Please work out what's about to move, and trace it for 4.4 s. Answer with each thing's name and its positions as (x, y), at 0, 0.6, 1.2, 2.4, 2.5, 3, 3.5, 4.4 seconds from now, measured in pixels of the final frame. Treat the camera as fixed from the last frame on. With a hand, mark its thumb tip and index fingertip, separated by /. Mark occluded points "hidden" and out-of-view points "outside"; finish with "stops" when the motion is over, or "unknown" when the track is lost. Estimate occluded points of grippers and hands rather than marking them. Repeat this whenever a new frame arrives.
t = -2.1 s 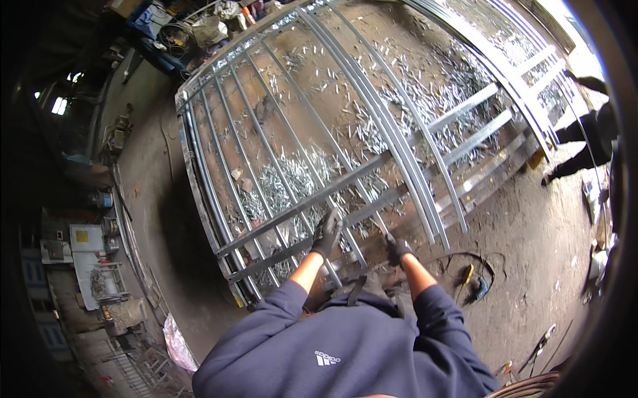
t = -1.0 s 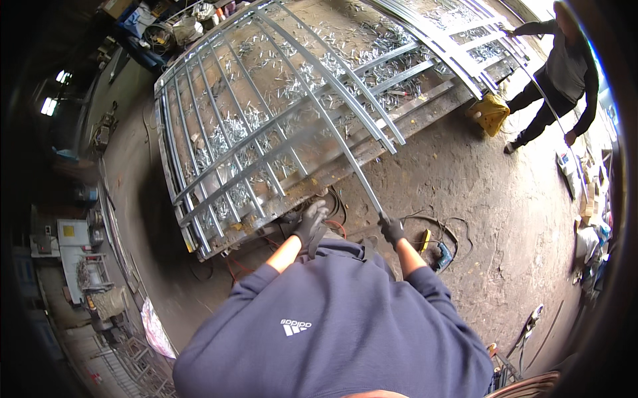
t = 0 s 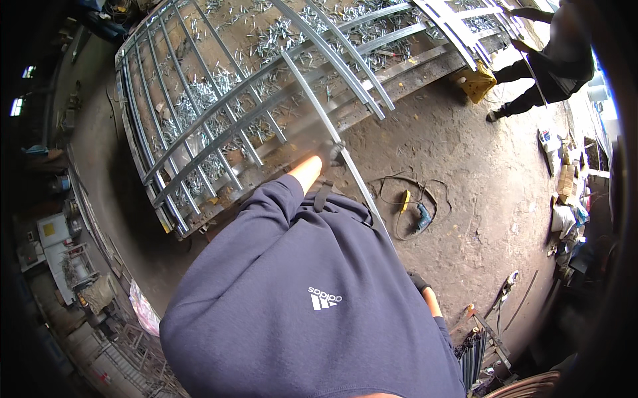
long galvanized steel bar: (354, 171) (356, 192) (354, 196) (339, 163) (337, 160) (323, 141) (282, 76) (255, 47)
left hand: (342, 142)/(340, 146) (333, 141)/(336, 145) (314, 127)/(321, 132) (324, 139)/(325, 142) (321, 139)/(321, 141) (293, 143)/(297, 145) (276, 95)/(262, 81) (270, 63)/(267, 68)
right hand: (399, 271)/(397, 275) (399, 271)/(396, 281) (404, 289)/(401, 301) (395, 258)/(392, 261) (389, 252)/(386, 255) (372, 224)/(372, 231) (339, 165)/(342, 157) (343, 181)/(342, 182)

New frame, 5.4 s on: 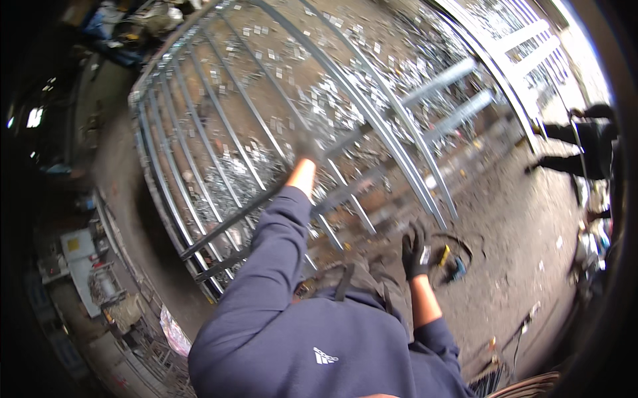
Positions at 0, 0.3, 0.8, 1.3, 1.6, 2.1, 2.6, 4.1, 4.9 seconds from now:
long galvanized steel bar: (357, 101) (357, 101) (358, 112) (384, 168) (410, 230) (434, 283) (428, 275) (401, 215) (356, 140)
left hand: (314, 131)/(305, 132) (331, 168)/(313, 151) (372, 274)/(358, 253) (399, 274)/(392, 259) (410, 246)/(409, 247) (402, 208)/(405, 210) (392, 201)/(395, 199) (381, 235)/(382, 233) (351, 126)/(333, 125)
right hand: (406, 237)/(412, 222) (433, 203)/(432, 179) (409, 196)/(413, 184) (428, 259)/(429, 251) (448, 331)/(449, 333) (449, 341)/(447, 343) (447, 338)/(444, 338) (442, 297)/(438, 298) (419, 254)/(422, 241)

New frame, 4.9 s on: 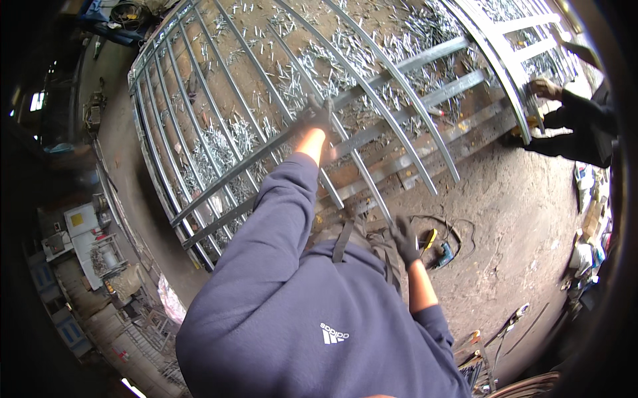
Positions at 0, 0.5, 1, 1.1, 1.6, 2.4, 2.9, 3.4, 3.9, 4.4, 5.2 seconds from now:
long galvanized steel bar: (329, 114) (315, 93) (315, 94) (315, 93) (307, 79) (288, 68) stops
long galvanized steel bar: (361, 82) (361, 82) (361, 82) (361, 82) (361, 82) (332, 57) (378, 116) (413, 189) (424, 234) (424, 239) (404, 184)
left hand: (328, 101)/(311, 99) (322, 99)/(312, 107) (325, 96)/(315, 101) (325, 96)/(315, 100) (322, 91)/(313, 99) (374, 201)/(371, 190) (413, 205)/(414, 211) (441, 238)/(439, 242) (393, 152)/(399, 156) (391, 152)/(393, 154) (378, 167)/(378, 159)
right hand: (392, 234)/(398, 221) (384, 230)/(391, 221) (390, 232)/(389, 234) (390, 230)/(388, 233) (392, 201)/(397, 194) (418, 176)/(408, 190) (449, 257)/(439, 264) (448, 285)/(443, 288) (449, 322)/(446, 329) (450, 326)/(446, 332) (437, 271)/(435, 276)

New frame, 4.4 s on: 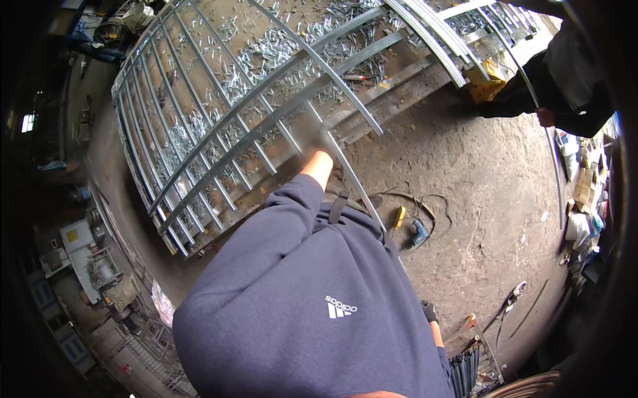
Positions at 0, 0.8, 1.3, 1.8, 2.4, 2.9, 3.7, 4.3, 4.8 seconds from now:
long galvanized steel bar: (367, 202) (341, 151) (288, 81) (279, 69) (268, 55) stops
long galvanized steel bar: (317, 59) (317, 59) (317, 59) (317, 59) (317, 59) (317, 59) (317, 59) (293, 34) (328, 67)
left hand: (323, 123)/(328, 125) (309, 137)/(311, 130) (287, 89)/(277, 76) (280, 69)/(280, 75) (283, 69)/(277, 72) (284, 70)/(277, 73) (282, 67)/(271, 72) (297, 115)/(290, 105) (366, 156)/(366, 156)
right hand: (417, 299)/(415, 306) (394, 239)/(394, 246) (359, 184)/(361, 178) (369, 195)/(371, 197) (354, 174)/(355, 179) (355, 172)/(355, 180) (350, 149)/(354, 141) (373, 115)/(370, 125) (406, 189)/(410, 202)

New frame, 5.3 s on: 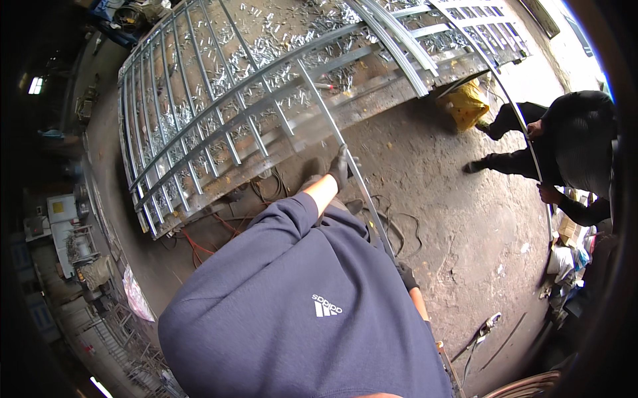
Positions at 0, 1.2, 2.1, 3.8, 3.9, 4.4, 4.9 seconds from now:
long galvanized steel bar: (351, 162) (352, 196) (337, 161) (283, 59) (280, 54) (276, 48) (273, 43)
left hand: (344, 143)/(352, 154) (319, 127)/(329, 134) (332, 135)/(325, 113) (288, 71)/(283, 78) (288, 69)/(286, 79) (286, 71)/(284, 78) (286, 64)/(284, 71)
right hand: (393, 267)/(393, 272) (390, 295)/(389, 301) (381, 253)/(378, 259) (351, 186)/(353, 190) (347, 177)/(347, 182) (336, 157)/(338, 162) (353, 147)/(357, 146)

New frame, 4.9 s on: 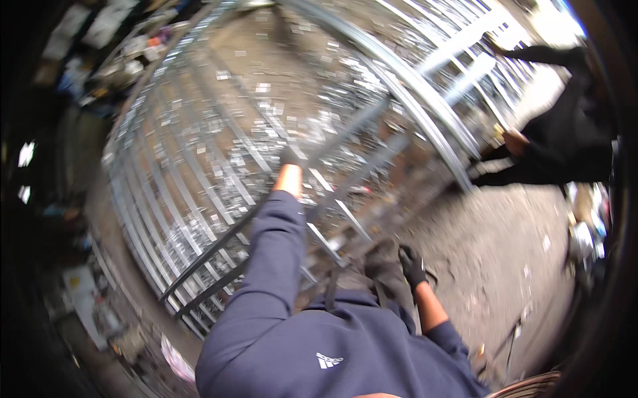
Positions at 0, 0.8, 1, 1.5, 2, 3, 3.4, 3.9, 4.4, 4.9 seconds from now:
long galvanized steel bar: (279, 129) (312, 154) (312, 154) (312, 154) (312, 154) (312, 154) (312, 154) (312, 154) (312, 154) hidden
long galvanized steel bar: (401, 98) (368, 89) (358, 107) (389, 175) (402, 215) (405, 252) (400, 254) (397, 243) stops
left hand: (297, 147)/(296, 153) (350, 269)/(342, 258) (391, 253)/(387, 243) (414, 228)/(411, 226) (409, 191)/(415, 194) (394, 211)/(395, 212) (386, 212)/(388, 212) (383, 209)/(382, 207) (376, 210)/(376, 204) (340, 169)/(338, 163)
right hand: (400, 252)/(401, 246) (443, 185)/(446, 176) (439, 228)/(437, 234) (464, 284)/(468, 278) (471, 314)/(463, 330) (465, 325)/(466, 334) (461, 329)/(462, 338) (458, 318)/(460, 326) (449, 310)/(449, 316) (449, 303)/(449, 310)

